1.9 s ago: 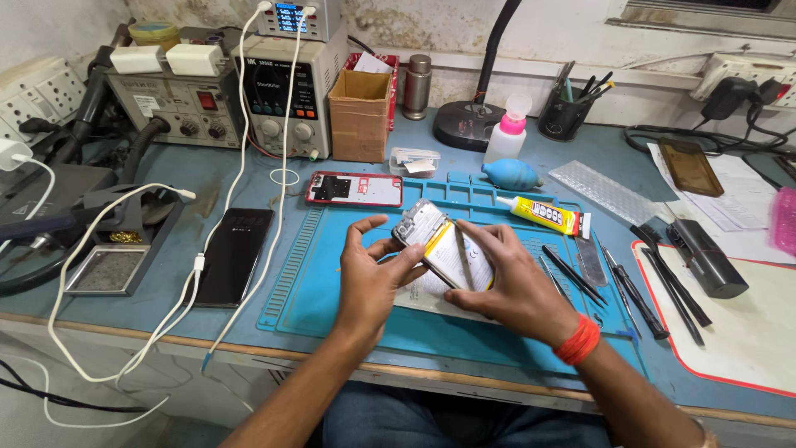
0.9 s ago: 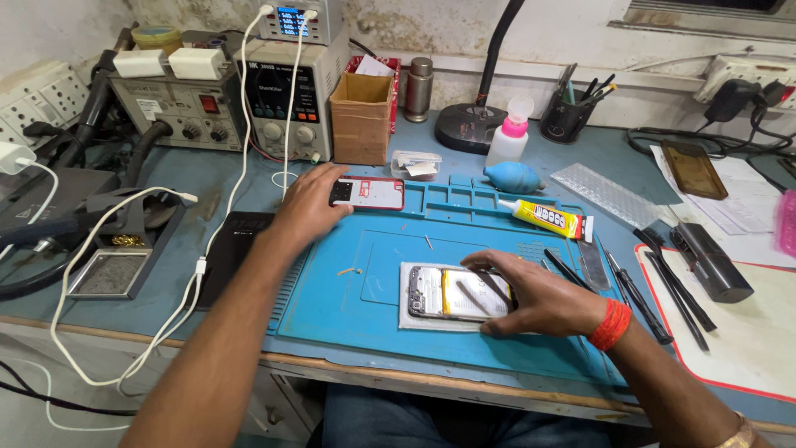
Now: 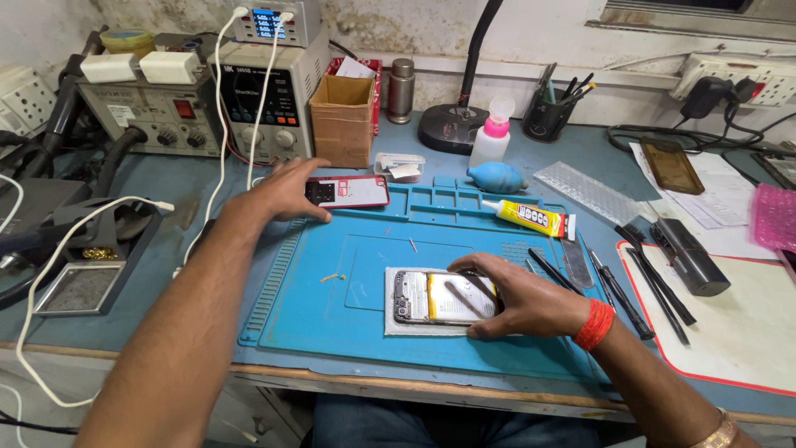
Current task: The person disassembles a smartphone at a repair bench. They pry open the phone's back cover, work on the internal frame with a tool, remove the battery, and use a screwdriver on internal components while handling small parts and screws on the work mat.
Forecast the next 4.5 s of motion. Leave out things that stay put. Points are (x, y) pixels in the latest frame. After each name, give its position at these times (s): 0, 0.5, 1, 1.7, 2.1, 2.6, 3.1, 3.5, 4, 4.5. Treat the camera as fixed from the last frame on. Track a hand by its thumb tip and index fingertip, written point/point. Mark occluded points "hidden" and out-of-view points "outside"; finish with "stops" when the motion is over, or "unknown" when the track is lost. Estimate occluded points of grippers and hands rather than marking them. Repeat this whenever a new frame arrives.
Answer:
red phone back cover: (342, 192) (353, 195) (365, 223) (368, 209) (362, 205) stops
red SIM tray: (343, 189) (356, 199) (368, 232) (374, 255) stops
metal tweezers: (463, 299) (466, 299) (465, 301) (467, 301) (467, 301) (466, 300) (547, 309) stops
black precision screwdriver: (621, 296) (621, 296) (621, 296) (621, 296) (621, 296) (621, 296) (621, 296) (630, 305) (593, 239) (458, 241)
left hand: (338, 229)/(341, 153) (328, 231)/(332, 152) (324, 250)/(342, 191) (326, 232)/(344, 185) (340, 244)/(339, 172) (346, 263)/(344, 255) (354, 254)/(347, 250) (356, 250)/(349, 237) (418, 298)/(419, 268) (421, 305)/(419, 260)
right hand: (472, 337)/(450, 270) (471, 336)/(451, 271) (471, 335)/(452, 271) (470, 334)/(453, 272) (472, 335)/(451, 271) (476, 322)/(458, 265) (575, 242)/(570, 235) (623, 296)/(637, 298) (597, 247)/(603, 236) (483, 245)/(479, 237)

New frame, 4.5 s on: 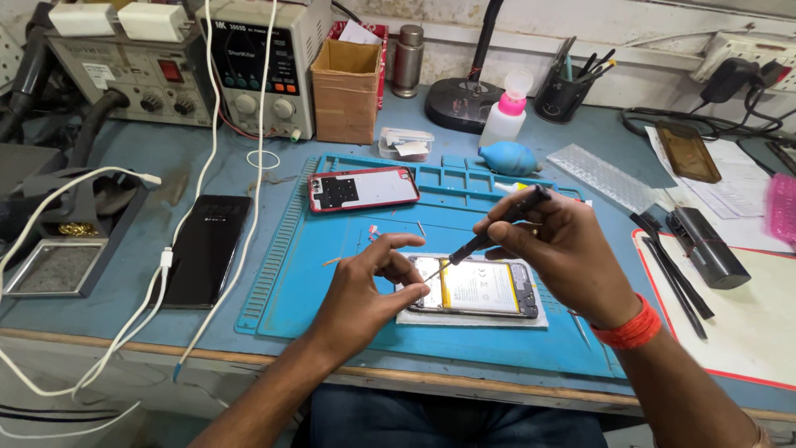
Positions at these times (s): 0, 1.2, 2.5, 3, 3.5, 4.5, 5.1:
black precision screwdriver: (491, 229) (484, 228) (474, 228) (464, 225) (463, 233) (480, 231) (464, 228)
left hand: (426, 292)/(425, 244) (422, 286)/(423, 242) (408, 295)/(432, 236) (398, 282)/(421, 233) (366, 249)/(359, 241) (404, 258)/(403, 244) (406, 267)/(408, 241)
right hand: (495, 230)/(491, 221) (481, 232)/(484, 180) (464, 230)/(456, 189) (448, 229)/(455, 190) (440, 233)/(426, 194) (439, 231)/(436, 186) (423, 229)/(426, 186)

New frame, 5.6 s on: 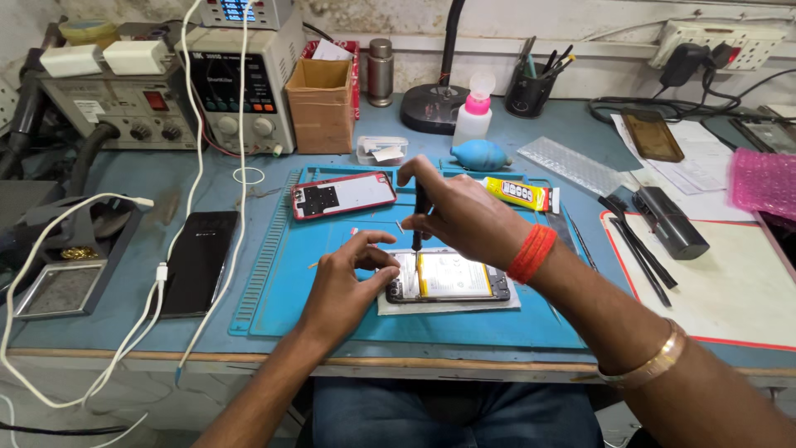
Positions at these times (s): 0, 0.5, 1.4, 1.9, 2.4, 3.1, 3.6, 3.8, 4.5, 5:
black precision screwdriver: (419, 219) (427, 220) (437, 237) (428, 245) (433, 243) (423, 244) (420, 244) (418, 243) (426, 247) (432, 250)
small clear plastic piece: hidden hidden hidden hidden hidden hidden (344, 151) (425, 146) (600, 178) hidden
left hand: (396, 270)/(394, 241) (406, 277)/(404, 245) (409, 307)/(421, 260) (406, 309)/(416, 266) (385, 289)/(396, 268) (261, 190)/(267, 175) (342, 156)/(341, 146) (415, 160)/(417, 146) (589, 187)/(587, 165) (364, 227)/(365, 220)
right hand: (407, 223)/(408, 180) (415, 228)/(413, 180) (430, 248)/(422, 203) (428, 253)/(406, 217) (420, 245)/(428, 206) (411, 246)/(403, 211) (408, 250)/(394, 214) (412, 249)/(391, 197) (424, 263)/(395, 216) (425, 253)/(417, 221)

